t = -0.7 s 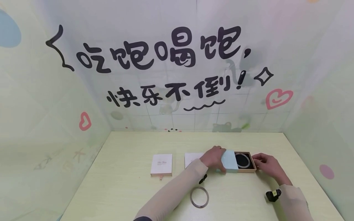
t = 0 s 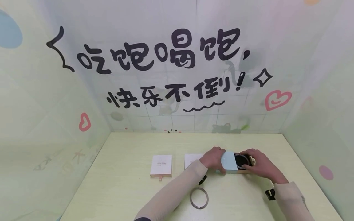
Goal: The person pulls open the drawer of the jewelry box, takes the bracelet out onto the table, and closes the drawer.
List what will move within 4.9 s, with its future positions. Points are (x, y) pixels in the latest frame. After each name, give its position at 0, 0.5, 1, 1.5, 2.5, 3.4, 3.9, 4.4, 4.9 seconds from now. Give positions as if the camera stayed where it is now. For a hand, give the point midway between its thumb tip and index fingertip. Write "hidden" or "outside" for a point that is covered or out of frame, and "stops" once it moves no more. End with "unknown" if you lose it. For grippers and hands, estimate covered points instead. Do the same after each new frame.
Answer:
translucent bangle bracelet: (242, 161) (242, 160) (241, 160) (243, 160) (235, 189) (232, 197) stops
right hand: (236, 160) (232, 162) (231, 162) (234, 162) (226, 188) (221, 197) (225, 182) (236, 158) (247, 149)

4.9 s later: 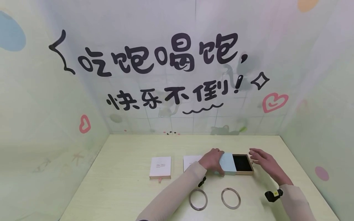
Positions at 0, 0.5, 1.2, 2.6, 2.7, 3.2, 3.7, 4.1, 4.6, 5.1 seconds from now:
right hand: (245, 150) (246, 159) (246, 164) (231, 164) (230, 164) (229, 162) (227, 153) (223, 157) stops

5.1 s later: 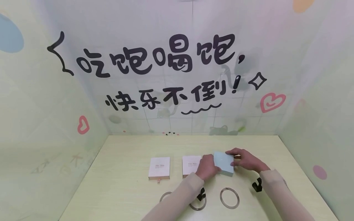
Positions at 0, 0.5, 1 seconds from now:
left hand: (212, 165) (211, 159) (212, 157)
right hand: (223, 159) (226, 162) (226, 166)

